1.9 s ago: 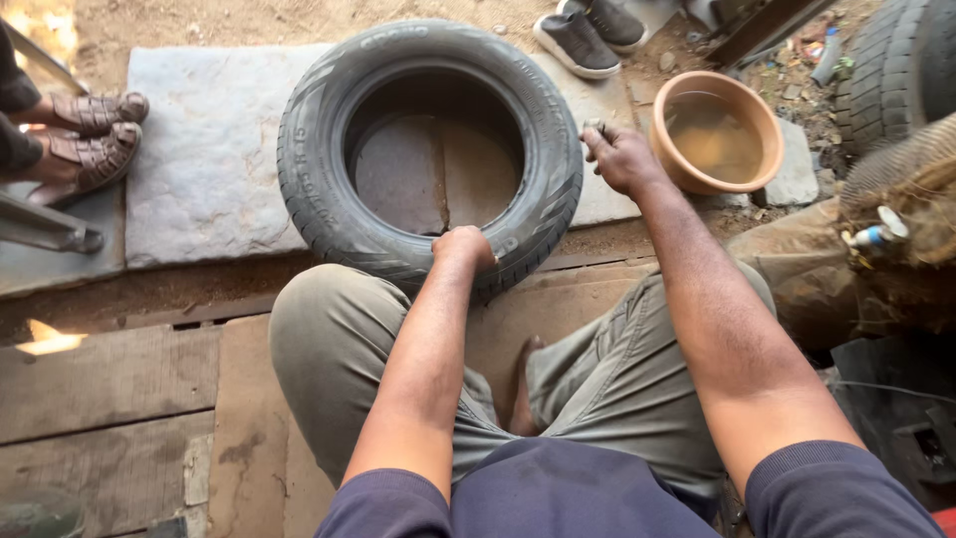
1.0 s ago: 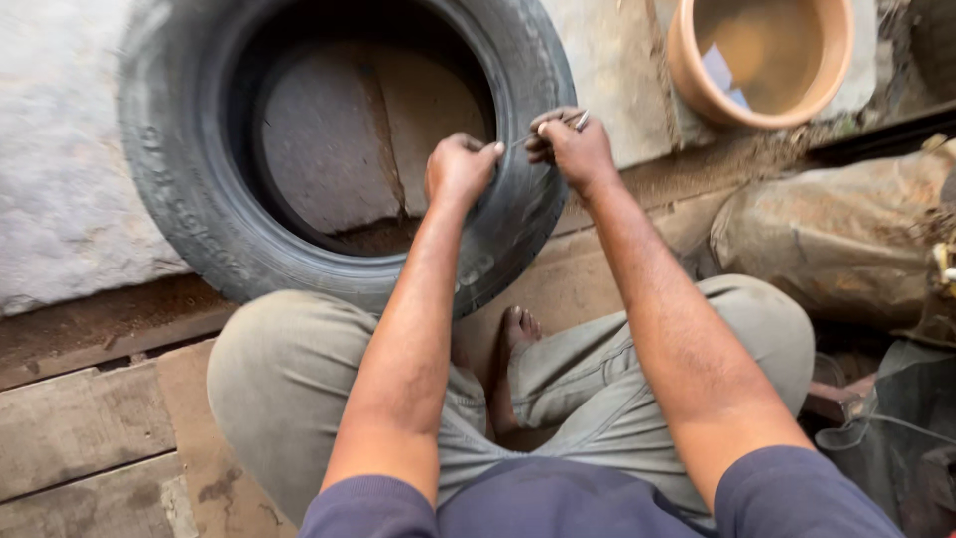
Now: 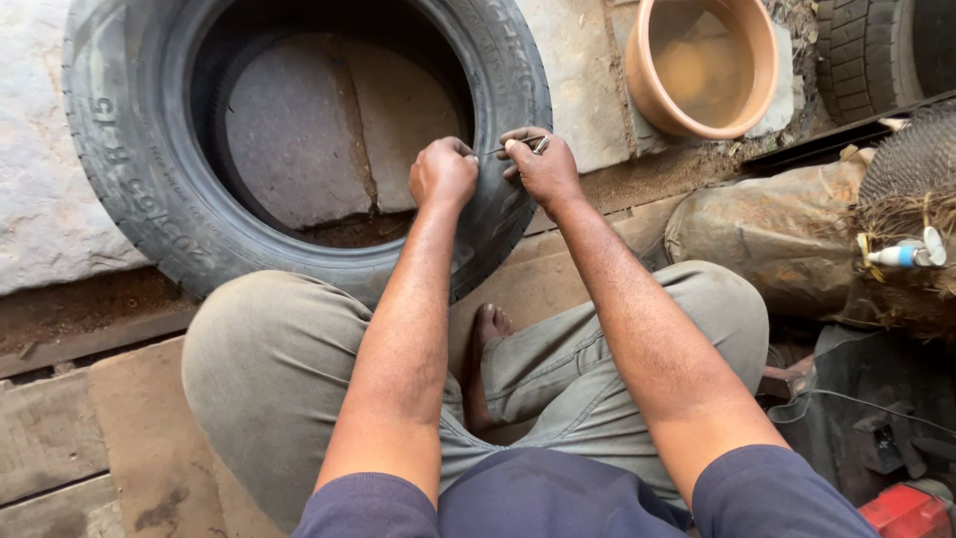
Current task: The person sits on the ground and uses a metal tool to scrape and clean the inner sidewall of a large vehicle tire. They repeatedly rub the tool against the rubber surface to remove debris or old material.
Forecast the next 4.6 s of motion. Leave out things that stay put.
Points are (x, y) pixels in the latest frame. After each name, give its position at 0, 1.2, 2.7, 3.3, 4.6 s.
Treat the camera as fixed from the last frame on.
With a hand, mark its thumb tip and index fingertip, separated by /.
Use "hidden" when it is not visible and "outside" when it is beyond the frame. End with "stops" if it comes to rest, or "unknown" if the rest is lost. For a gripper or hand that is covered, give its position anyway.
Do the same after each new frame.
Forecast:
thin metal scraping tool: (517, 145) (518, 162) (512, 167) (508, 175) (516, 165)
right hand: (510, 142)/(503, 139) (517, 165)/(515, 163) (538, 159)/(532, 163) (530, 173)/(529, 203) (539, 162)/(531, 178)

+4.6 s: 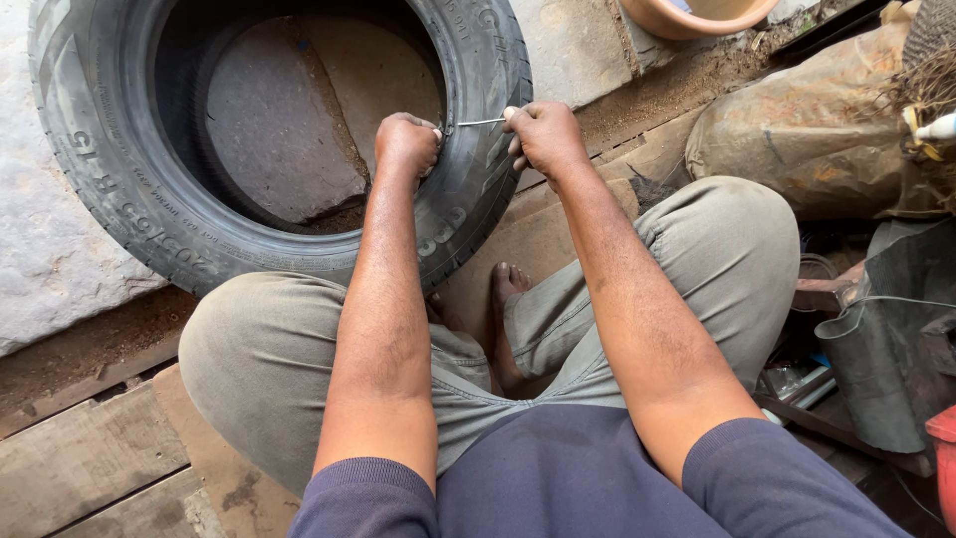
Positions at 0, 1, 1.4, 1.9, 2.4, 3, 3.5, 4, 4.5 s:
grey-black car tire: (281, 87) (282, 94) (280, 95) (279, 98) (281, 96) (283, 98) (295, 104) (299, 94) (295, 91)
thin metal scraping tool: (487, 121) (480, 136) (476, 141) (473, 143) (468, 147) (469, 151) (463, 147) stops
left hand: (435, 137)/(436, 135) (442, 136)/(438, 133) (434, 143)/(433, 140) (435, 143)/(433, 151) (429, 143)/(432, 152) (439, 141)/(439, 152) (446, 146)/(449, 151) (447, 142)/(447, 150) (438, 137)/(437, 140)
right hand: (510, 112)/(506, 131) (498, 144)/(503, 149) (495, 147)/(502, 151) (493, 146)/(501, 152) (482, 151)/(495, 156) (475, 155)/(483, 149) (471, 162)/(468, 144) stops

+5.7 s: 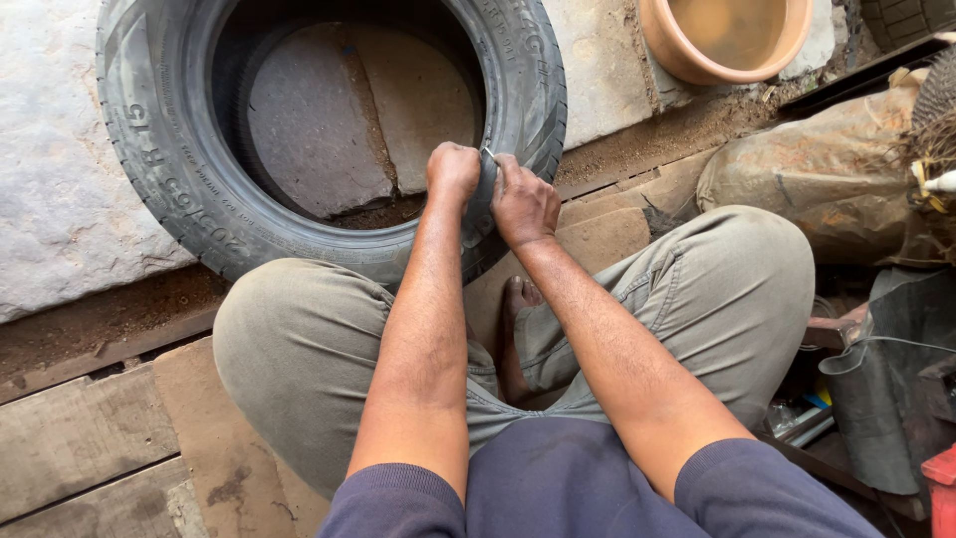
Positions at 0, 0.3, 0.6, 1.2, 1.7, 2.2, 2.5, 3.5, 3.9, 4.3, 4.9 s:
grey-black car tire: (332, 90) (334, 90) (333, 89) (322, 92) (319, 97) stops
left hand: (468, 154)/(469, 157) (469, 151)/(470, 156) (472, 153)/(471, 154) (467, 151)/(464, 154) (466, 149)/(463, 151) (453, 130)/(445, 137) (463, 139)/(455, 140) (460, 135)/(459, 137) (458, 136)/(461, 139) (458, 141)/(460, 142) (461, 154)/(453, 163)

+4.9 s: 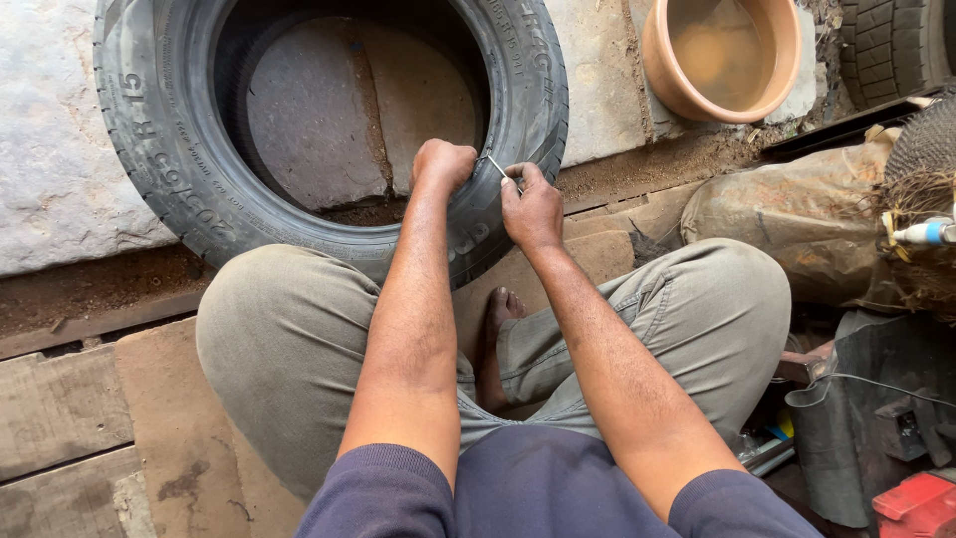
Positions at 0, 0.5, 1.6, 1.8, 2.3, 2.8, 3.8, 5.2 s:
grey-black car tire: (332, 87) (332, 89) (314, 68) (308, 86) (324, 76) (348, 75) (319, 85) (312, 104)
thin metal scraping tool: (500, 170) (516, 156) (610, 162) (633, 161) (526, 178) (531, 211) (530, 195) (516, 140)
left hand: (467, 156)/(458, 165) (471, 151)/(466, 156) (513, 152)/(491, 128) (491, 157)/(467, 142) (447, 164)/(427, 155) (477, 156)/(459, 146) (493, 127)/(457, 122) (460, 170)/(453, 177)
right hand: (505, 180)/(509, 175) (518, 177)/(510, 168) (600, 178)/(604, 156) (620, 152)/(617, 141) (522, 174)/(515, 171) (511, 197)/(513, 187) (497, 199)/(500, 205) (483, 149)/(490, 154)

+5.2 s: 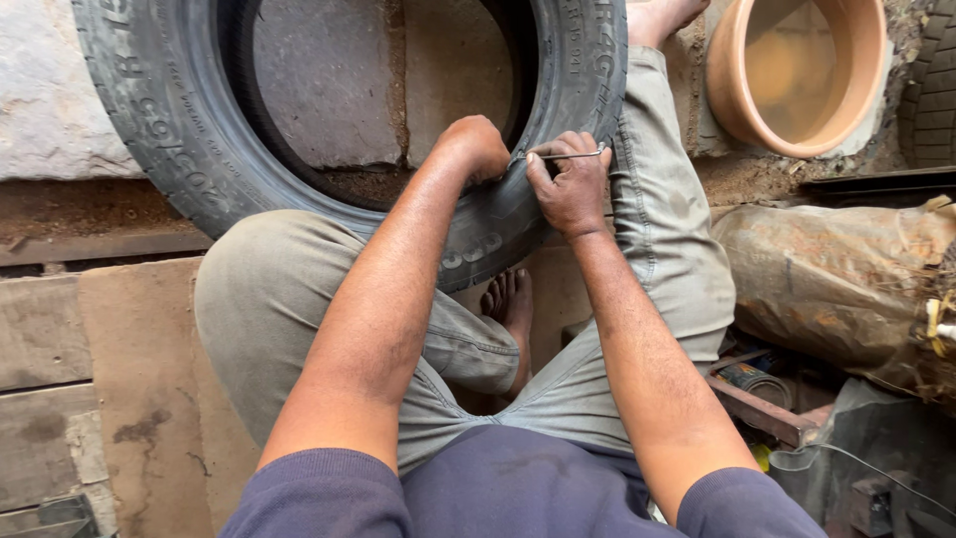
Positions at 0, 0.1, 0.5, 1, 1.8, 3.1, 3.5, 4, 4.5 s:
grey-black car tire: (353, 63) (351, 65) (353, 71) (352, 67) (352, 74) (371, 47) (402, 12) outside outside
thin metal scraping tool: (568, 155) (564, 157) (562, 157) (570, 153) (570, 147) (587, 137) hidden hidden hidden
left hand: (496, 166)/(487, 172) (496, 167)/(487, 174) (498, 168)/(492, 177) (496, 167)/(496, 178) (500, 169)/(496, 178) (514, 146)/(502, 133) (538, 111)/(541, 101) (535, 93)/(539, 79) (541, 86)/(548, 67)
right hand: (529, 157)/(535, 163) (525, 159)/(532, 162) (524, 158)/(531, 160) (529, 157)/(534, 161) (532, 154)/(537, 158) (561, 130)/(550, 128) (641, 21)/(593, 11) outside outside

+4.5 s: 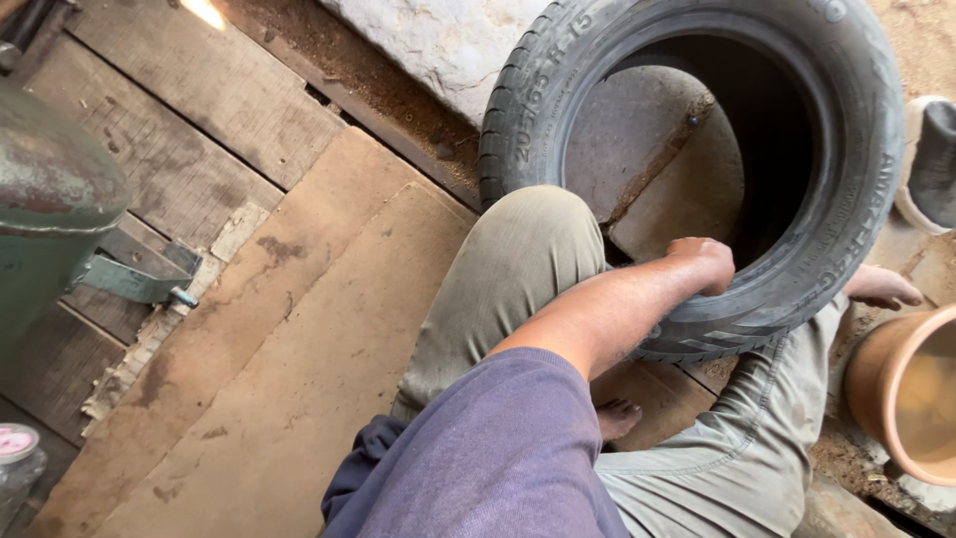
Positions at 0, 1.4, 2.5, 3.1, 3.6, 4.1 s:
grey-black car tire: (689, 158) (607, 184) stops
left hand: (709, 283)/(715, 277) (664, 291)/(665, 284) (680, 289)/(676, 293) (677, 292)/(684, 292) stops
right hand: (900, 197)/(884, 182) (686, 321)/(683, 315) stops

